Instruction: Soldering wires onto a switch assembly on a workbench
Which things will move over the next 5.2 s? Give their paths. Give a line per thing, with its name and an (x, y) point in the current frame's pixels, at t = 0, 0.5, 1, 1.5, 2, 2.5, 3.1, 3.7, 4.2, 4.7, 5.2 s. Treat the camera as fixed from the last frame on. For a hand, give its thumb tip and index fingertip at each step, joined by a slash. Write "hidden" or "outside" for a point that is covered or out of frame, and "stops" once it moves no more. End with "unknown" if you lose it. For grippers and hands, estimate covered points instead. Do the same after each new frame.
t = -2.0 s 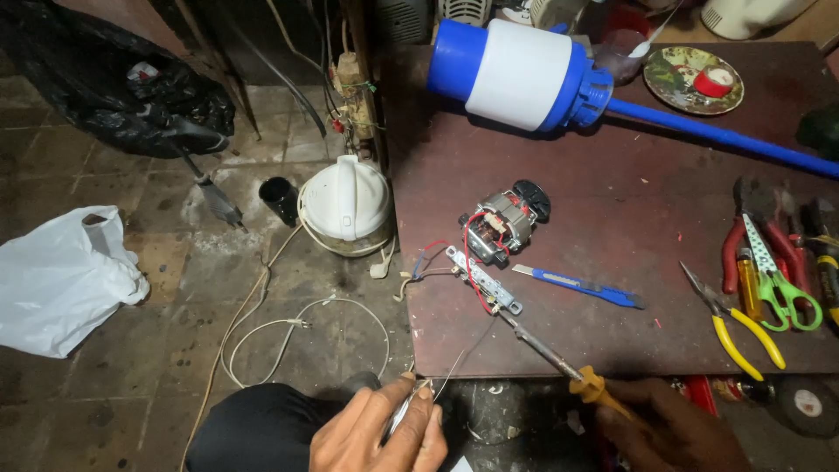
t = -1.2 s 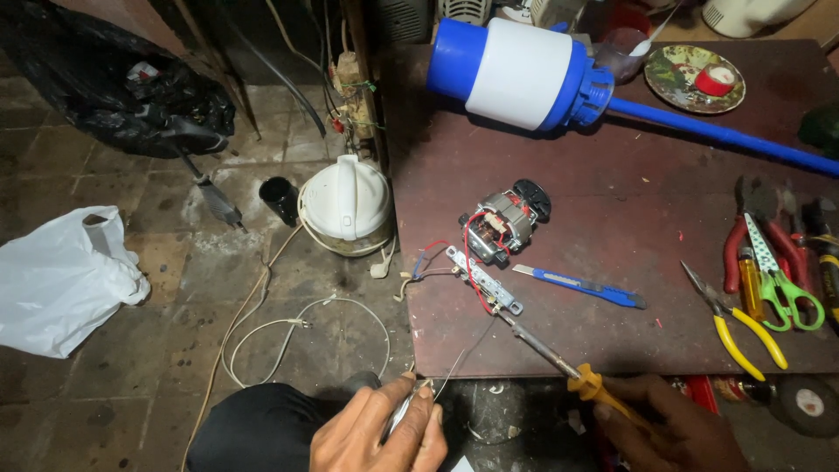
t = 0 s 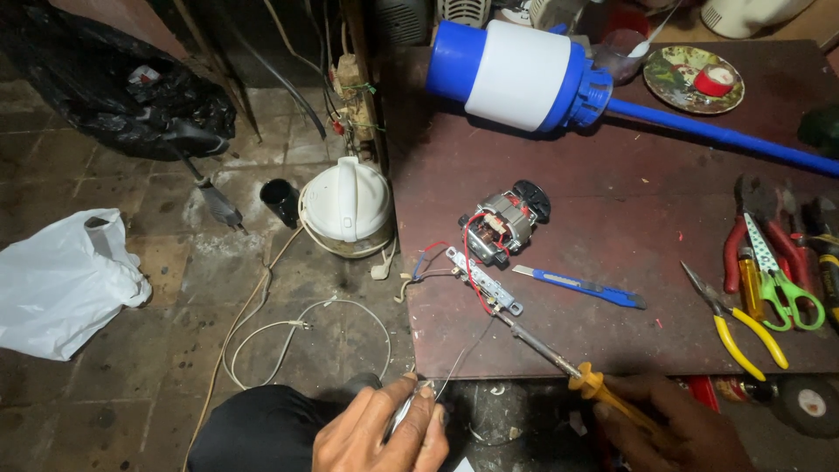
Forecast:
white spool of solder wire: (401, 413) (401, 411) (402, 409) (403, 408) (403, 407) (405, 404) (407, 400) (410, 396) (413, 395) (398, 388) (394, 382)
left hand: (434, 397)/(429, 390) (432, 395)/(430, 387) (432, 393)/(430, 385) (437, 394)/(432, 386) (440, 391)/(433, 385) (441, 391)/(433, 382) (442, 388)/(438, 383) (449, 384)/(441, 375) (452, 383)/(442, 375) (434, 375)/(432, 367) (431, 373)/(426, 366)

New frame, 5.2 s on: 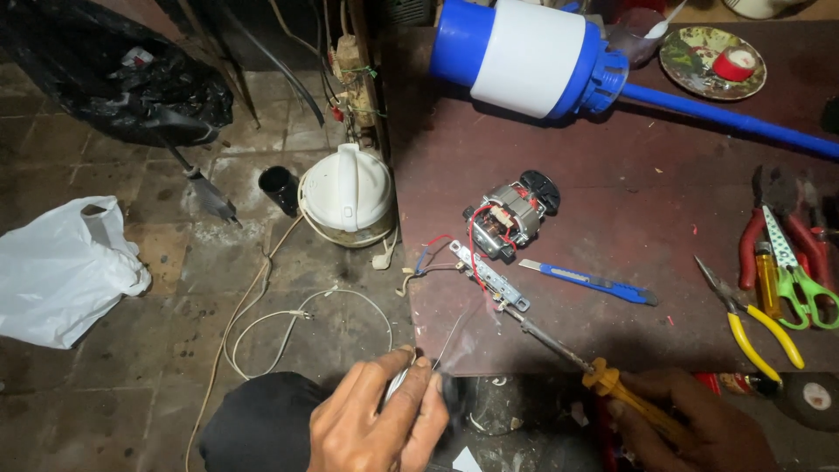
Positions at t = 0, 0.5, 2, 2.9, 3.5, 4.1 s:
yellow-handled soldering iron: (600, 376) (602, 376) (621, 377) (604, 375) stops
white spool of solder wire: (396, 384) (396, 383) (380, 375) (406, 386) (411, 386) (413, 386)
left hand: (434, 375)/(429, 367) (434, 369)/(427, 365) (411, 358)/(413, 358) (443, 372)/(438, 365) stops
right hand: (616, 411)/(617, 386) (615, 412)/(617, 388) (639, 400)/(638, 383) (618, 402)/(620, 382) (614, 404)/(618, 383) (615, 407)/(619, 391)

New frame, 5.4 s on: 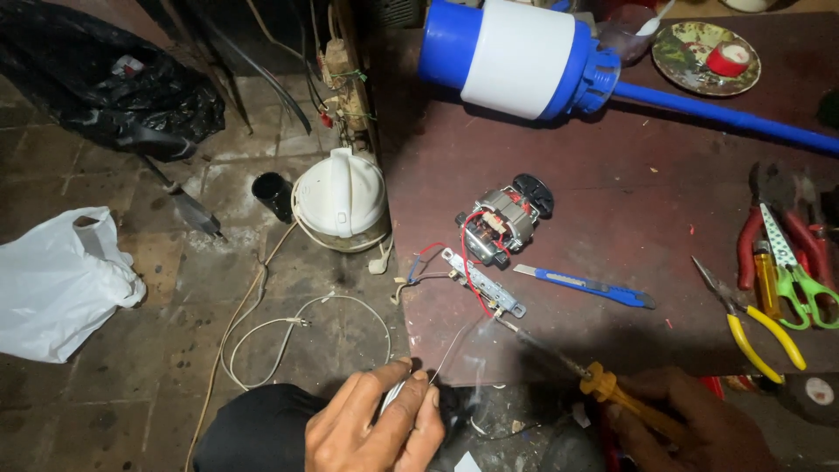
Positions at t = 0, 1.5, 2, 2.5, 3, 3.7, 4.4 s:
yellow-handled soldering iron: (598, 382) (605, 361) (603, 359) (605, 362) (607, 361) (607, 363) (602, 373)
right hand: (615, 416)/(619, 394) (630, 392)/(631, 365) (625, 389)/(622, 364) (627, 390)/(624, 364) (627, 389)/(621, 369) (630, 392)/(623, 362) (629, 403)/(619, 381)

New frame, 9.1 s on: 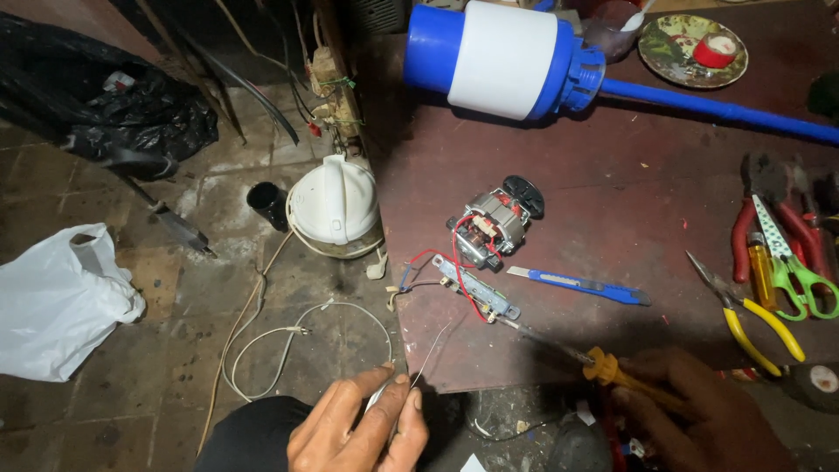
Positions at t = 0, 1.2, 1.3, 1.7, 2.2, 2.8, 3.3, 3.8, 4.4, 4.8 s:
yellow-handled soldering iron: (600, 366) (600, 367) (601, 365) (603, 361) (604, 358) (606, 357) (704, 317) (703, 277) (686, 259) (677, 260)
left hand: (409, 381)/(406, 382) (408, 383)/(407, 381) (408, 383)/(407, 381) (407, 385)/(406, 382) (407, 385)/(404, 383) (421, 391)/(419, 385) (395, 379)/(397, 376) (391, 377)/(393, 374) (394, 381)/(394, 379) (389, 390)/(390, 393)
right hand: (622, 397)/(622, 373) (623, 399)/(618, 374) (622, 398)/(615, 379) (627, 392)/(620, 362) (628, 389)/(618, 360) (633, 388)/(628, 353) (717, 354)/(735, 334) (703, 311)/(727, 290) (689, 295)/(723, 270) (678, 301)/(720, 276)

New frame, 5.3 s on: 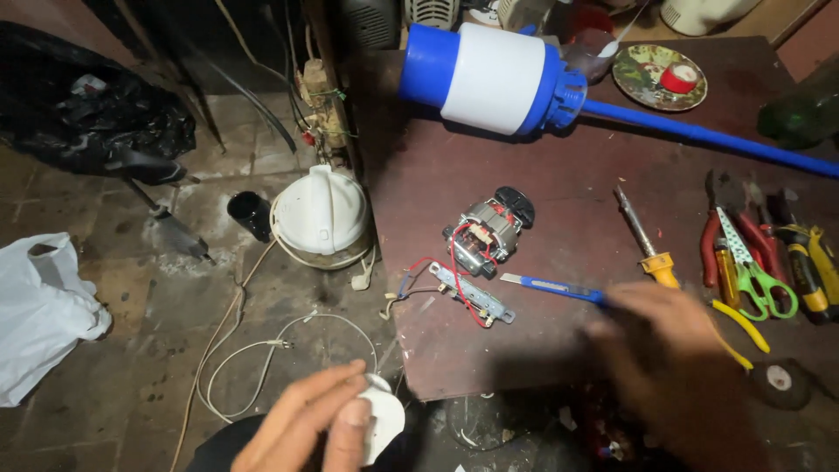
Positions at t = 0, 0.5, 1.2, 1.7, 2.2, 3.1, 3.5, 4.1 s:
white spool of solder wire: (375, 418) (356, 398) (356, 392) (356, 385) (355, 373) (358, 363) (357, 359) (354, 393)
metal switch assembly with green buttons: (471, 294) (469, 291) (461, 321) (469, 322) (466, 326) (471, 326) (483, 318) (494, 324)
left hand: (356, 402)/(371, 380) (322, 371)/(346, 351) (327, 363)/(353, 351) (325, 362)/(349, 350) (328, 348)/(353, 336) (332, 342)/(352, 323) (330, 336)/(351, 322) (348, 316)/(355, 366)
right hand: (594, 329)/(608, 299) (506, 322)/(511, 324) (515, 333)/(506, 342) (523, 325)/(524, 354) (527, 332)/(517, 348) (531, 334)/(522, 349) (543, 325)/(531, 337) (554, 333)/(540, 336)

